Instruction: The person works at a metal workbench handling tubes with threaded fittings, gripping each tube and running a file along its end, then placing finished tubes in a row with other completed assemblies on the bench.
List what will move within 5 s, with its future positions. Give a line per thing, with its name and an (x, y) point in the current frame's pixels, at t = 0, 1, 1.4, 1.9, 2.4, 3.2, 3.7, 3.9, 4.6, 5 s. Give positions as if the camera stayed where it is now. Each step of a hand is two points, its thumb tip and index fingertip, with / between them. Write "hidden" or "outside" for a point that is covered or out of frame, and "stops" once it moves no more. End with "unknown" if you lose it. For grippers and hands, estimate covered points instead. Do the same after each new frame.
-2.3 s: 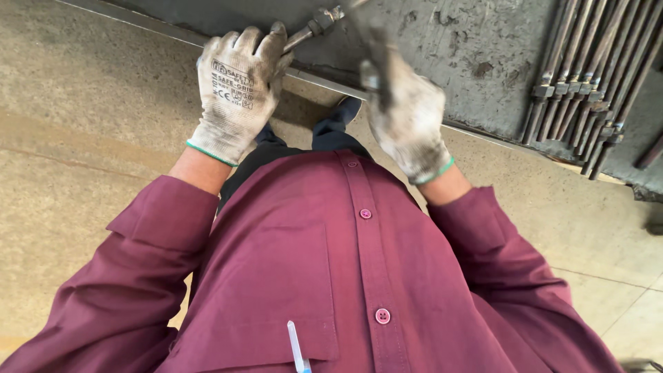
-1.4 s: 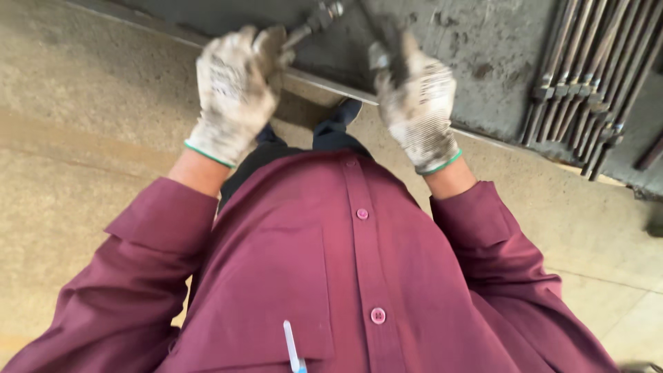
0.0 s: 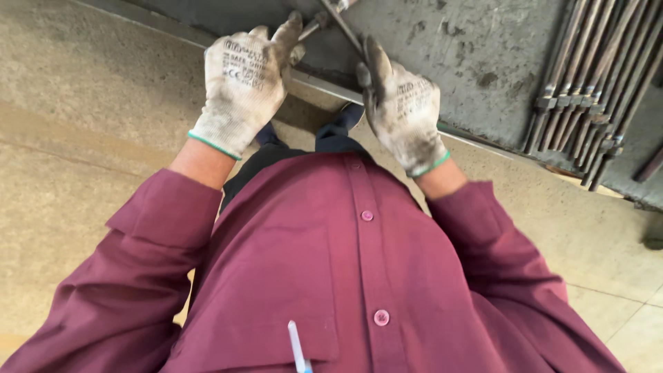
copper-colored tube with hex nut and silver end fitting: (340, 5) outside outside (341, 1) (338, 3) outside (329, 2) (322, 7) (318, 14) (327, 10)
flat metal hand file: (347, 31) (342, 25) (339, 25) (342, 28) (343, 28) (358, 21) (374, 38) (363, 32) (344, 28) (361, 25)
right hand: (371, 76)/(378, 36) (365, 69)/(376, 32) (363, 68)/(371, 39) (362, 69)/(368, 40) (365, 68)/(371, 40) (372, 50)/(382, 38) (384, 73)/(391, 61) (375, 63)/(384, 31) (361, 60)/(368, 27) (370, 61)/(372, 27)

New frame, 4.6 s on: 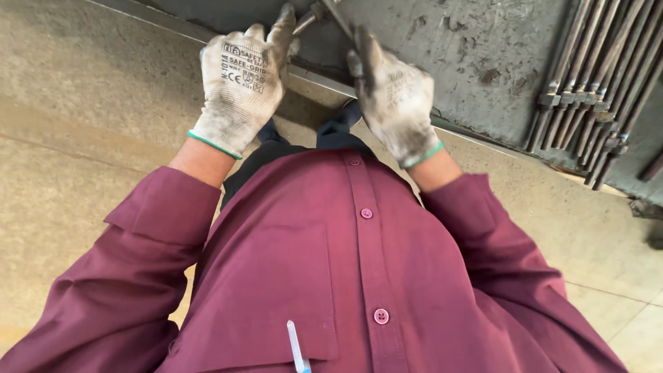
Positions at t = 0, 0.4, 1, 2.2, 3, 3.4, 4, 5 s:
copper-colored tube with hex nut and silver end fitting: (318, 10) (327, 6) outside outside outside outside outside outside
flat metal hand file: (344, 25) (361, 22) (378, 18) outside outside outside outside outside
left hand: (270, 58)/(286, 7) (275, 57)/(284, 12) (286, 42)/(280, 9) (278, 33)/outside (280, 28)/outside (276, 36)/outside (284, 25)/outside (284, 25)/outside
right hand: (361, 57)/(368, 23) (370, 59)/(372, 24) (382, 57)/(385, 40) (352, 41)/outside (356, 47)/(365, 10) (354, 48)/(361, 18) (351, 41)/outside (349, 39)/(359, 6)

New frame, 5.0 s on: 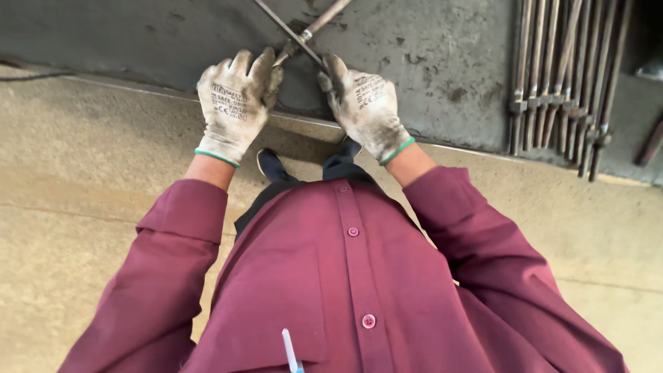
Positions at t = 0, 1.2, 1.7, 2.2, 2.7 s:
copper-colored tube with hex nut and silver end fitting: (334, 11) (311, 17) (318, 17) outside outside
flat metal hand file: (294, 37) (319, 52) (315, 50) (416, 37) (433, 36)
left hand: (273, 81)/(268, 50) (269, 70)/(272, 39) (277, 83)/(274, 40) (229, 53)/(245, 62) (249, 44)/(258, 46)
right hand: (327, 84)/(331, 57) (342, 103)/(342, 74) (334, 96)/(339, 67) (408, 96)/(421, 87) (425, 80)/(434, 81)

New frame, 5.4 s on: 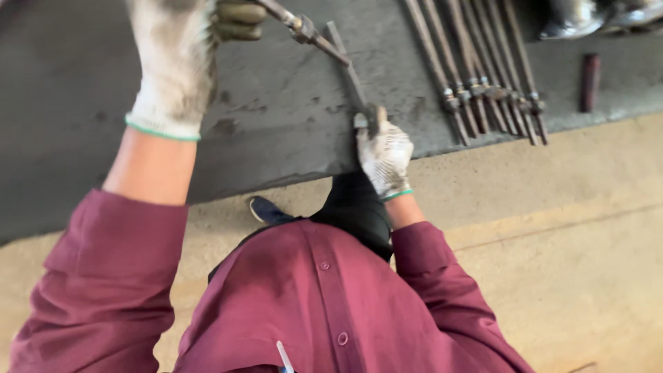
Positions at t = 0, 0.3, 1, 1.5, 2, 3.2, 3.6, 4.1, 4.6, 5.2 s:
copper-colored tube with hex nut and silver end fitting: hidden (157, 123) (198, 133) (193, 135) (196, 133) stops
flat metal hand file: (351, 75) (351, 71) (343, 110) (293, 101) (295, 104) (295, 101) (291, 101) (290, 99) stops
right hand: (357, 111)/(373, 101) (359, 108)/(371, 101) (351, 150)/(349, 137) (321, 147)/(316, 118) (319, 138)/(315, 115) (317, 139)/(313, 106) (314, 129)/(307, 102) (307, 130)/(305, 102) (305, 132)/(303, 101) (304, 122)/(306, 98)

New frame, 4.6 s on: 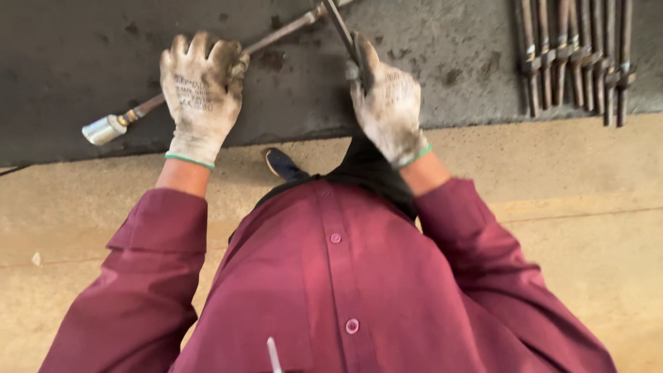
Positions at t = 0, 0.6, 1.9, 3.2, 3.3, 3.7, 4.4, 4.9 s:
copper-colored tube with hex nut and silver end fitting: (238, 57) (235, 58) (224, 52) (217, 40) (214, 40) (218, 29) (229, 32) (217, 16)
flat metal hand file: (344, 33) (341, 33) (386, 29) (340, 18) (350, 19) (346, 19) (341, 24) (366, 16)
left hand: (239, 65)/(234, 55) (235, 70)/(233, 55) (235, 49)/(228, 36) (236, 44)/(233, 30) (238, 44)/(232, 30) (230, 36)/(228, 20) (227, 43)/(232, 25) (227, 23)/(231, 9)
right hand: (357, 76)/(365, 36) (358, 64)/(366, 33) (395, 90)/(393, 73) (353, 58)/(357, 39) (353, 58)/(362, 32) (355, 62)/(364, 53) (352, 69)/(361, 59) (363, 52)/(377, 49)

